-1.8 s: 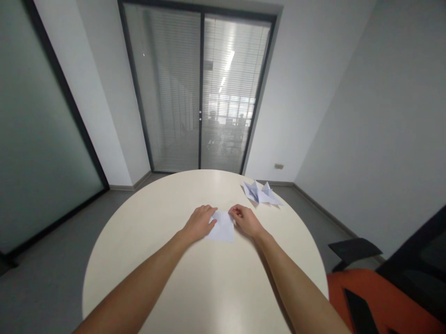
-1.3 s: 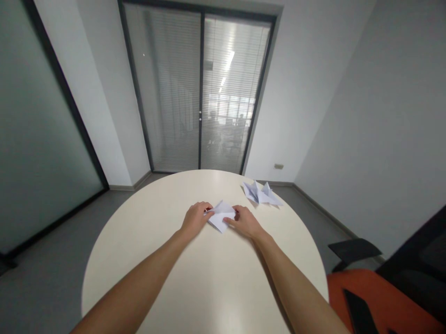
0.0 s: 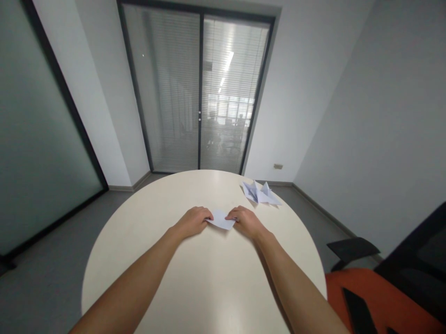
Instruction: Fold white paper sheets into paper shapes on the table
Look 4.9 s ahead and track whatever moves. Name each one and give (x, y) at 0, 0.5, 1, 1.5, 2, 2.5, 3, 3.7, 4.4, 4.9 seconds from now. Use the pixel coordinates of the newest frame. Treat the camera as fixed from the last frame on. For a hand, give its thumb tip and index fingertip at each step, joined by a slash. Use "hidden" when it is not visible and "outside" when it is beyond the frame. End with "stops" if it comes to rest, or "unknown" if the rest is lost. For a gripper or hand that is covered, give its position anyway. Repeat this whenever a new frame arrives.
left hand: (206, 222)/(214, 222) (211, 223)/(216, 223) (212, 219)/(213, 222) (211, 214)/(211, 217) (210, 216)/(215, 208) (211, 217)/(216, 218) (214, 222)/(223, 217) stops
right hand: (235, 221)/(225, 220) (233, 222)/(224, 218) (234, 221)/(230, 220) (232, 213)/(233, 218) (231, 213)/(231, 213) (231, 216)/(225, 214) (232, 221)/(221, 221) (233, 223)/(227, 225) (235, 223)/(230, 226) (231, 222)/(225, 218)

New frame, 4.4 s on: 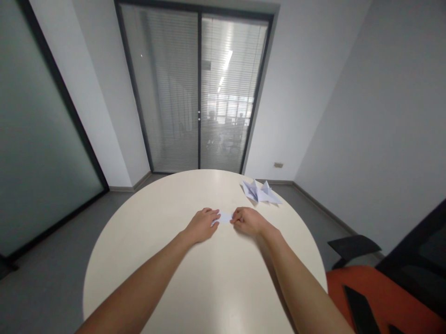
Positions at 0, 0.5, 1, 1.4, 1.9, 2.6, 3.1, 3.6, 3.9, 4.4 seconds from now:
left hand: (217, 223)/(222, 217) (218, 222)/(221, 216) (219, 224)/(222, 216) (218, 223)/(221, 216) (216, 220)/(222, 215) (215, 212)/(217, 210) (213, 210)/(214, 205) (212, 211)/(213, 209) (214, 217)/(218, 216) (219, 222)/(220, 216)
right hand: (236, 223)/(231, 225) (232, 221)/(226, 218) (232, 218)/(228, 217) (231, 218)/(228, 216) (231, 217)/(227, 215) (233, 210)/(230, 205) (228, 211)/(225, 206) (225, 223)/(218, 217) (224, 223)/(218, 222) (225, 224)/(219, 211)

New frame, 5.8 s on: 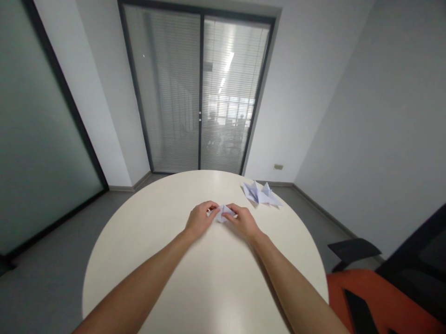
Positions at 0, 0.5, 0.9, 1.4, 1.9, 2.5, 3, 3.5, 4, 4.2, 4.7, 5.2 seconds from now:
white paper sheet (folded boat): (222, 213) (222, 211) (222, 211) (220, 210) (219, 204) (218, 203) (220, 216) (223, 217) (220, 219) (220, 219) (221, 219) (221, 215)
left hand: (218, 210)/(219, 210) (219, 212)/(221, 212) (220, 212)/(223, 213) (216, 207)/(219, 207) (203, 197)/(203, 197) (196, 194)/(195, 196) (207, 210)/(209, 199) (214, 220)/(221, 216) (216, 223)/(221, 216) (216, 221)/(221, 216) (215, 221)/(220, 216) (211, 217)/(215, 214)
right hand: (224, 214)/(221, 211) (225, 213)/(221, 213) (225, 212)/(222, 212) (228, 209)/(226, 207) (237, 201)/(236, 201) (239, 199)/(239, 201) (236, 209)/(236, 211) (234, 212)/(231, 208) (226, 221)/(220, 220) (226, 221)/(222, 218) (227, 224)/(222, 217) (230, 219)/(230, 214)

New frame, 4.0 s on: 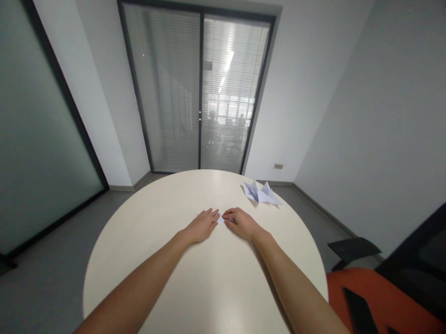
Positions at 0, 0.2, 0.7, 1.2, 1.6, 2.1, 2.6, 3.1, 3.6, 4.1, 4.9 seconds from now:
white paper sheet (folded boat): (221, 219) (221, 219) (222, 218) (222, 215) (223, 216) (222, 218) (221, 217) (222, 215) (238, 188) (250, 190) (249, 193)
left hand: (217, 223)/(222, 216) (217, 221)/(221, 216) (215, 220)/(220, 216) (212, 217)/(216, 214) (216, 219)/(218, 216) (220, 222)/(223, 217) (212, 220)/(213, 213) (210, 217)/(214, 206) (207, 214)/(205, 201) (207, 214)/(205, 202) (214, 218)/(211, 208)
right hand: (226, 221)/(221, 220) (227, 221)/(222, 218) (228, 223)/(223, 216) (231, 219)/(231, 214) (231, 220)/(230, 215) (228, 220)/(223, 216) (232, 221)/(230, 215) (234, 219)/(233, 214) (245, 198)/(240, 194) (249, 199)/(245, 199) (222, 218)/(222, 208)

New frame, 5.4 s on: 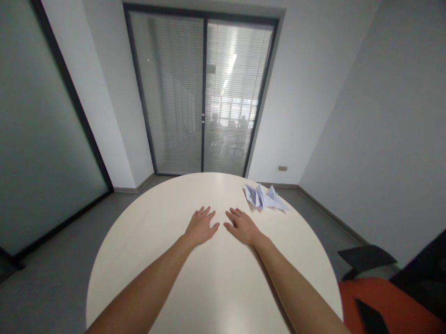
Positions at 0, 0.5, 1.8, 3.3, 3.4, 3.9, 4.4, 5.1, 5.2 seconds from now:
white paper sheet (folded boat): (254, 198) (254, 198) (222, 199) (225, 205) (225, 205) (226, 205) (219, 205) (221, 198) (222, 198)
left hand: (218, 224)/(215, 212) (217, 217)/(216, 208) (211, 199)/(201, 185) (216, 205)/(209, 195) (217, 206)/(208, 193) (211, 199)/(210, 203) (206, 197)/(206, 199) (199, 191)/(199, 197) (200, 190)/(200, 195)
right hand: (226, 224)/(226, 212) (235, 207)/(233, 203) (229, 204)/(225, 192) (243, 194)/(242, 196) (244, 194)/(243, 196) (245, 194)/(244, 194) (235, 203)/(232, 200) (252, 191)/(248, 194) (252, 193)/(248, 195)

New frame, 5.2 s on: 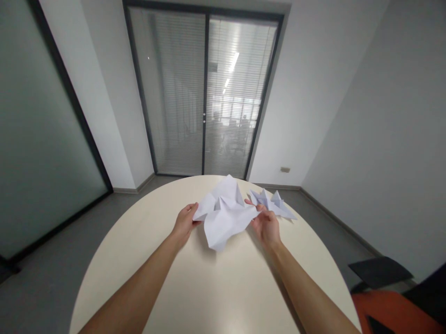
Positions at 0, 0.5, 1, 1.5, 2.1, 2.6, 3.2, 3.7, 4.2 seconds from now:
white paper sheet (folded boat): (224, 212) (232, 222) (219, 228) (217, 230) (216, 239) stops
white paper boat: (261, 199) (261, 199) (261, 199) (262, 204) (220, 211) (227, 216) stops
left hand: (199, 203)/(199, 208) (212, 212)/(209, 212) (185, 207)/(186, 202) (218, 239)/(218, 227) (212, 210)/(202, 199) (217, 220)/(207, 206) (209, 209)/(208, 212) (208, 210)/(207, 209) (209, 212)/(209, 212)
right hand: (259, 208)/(254, 210) (249, 211)/(253, 197) unknown

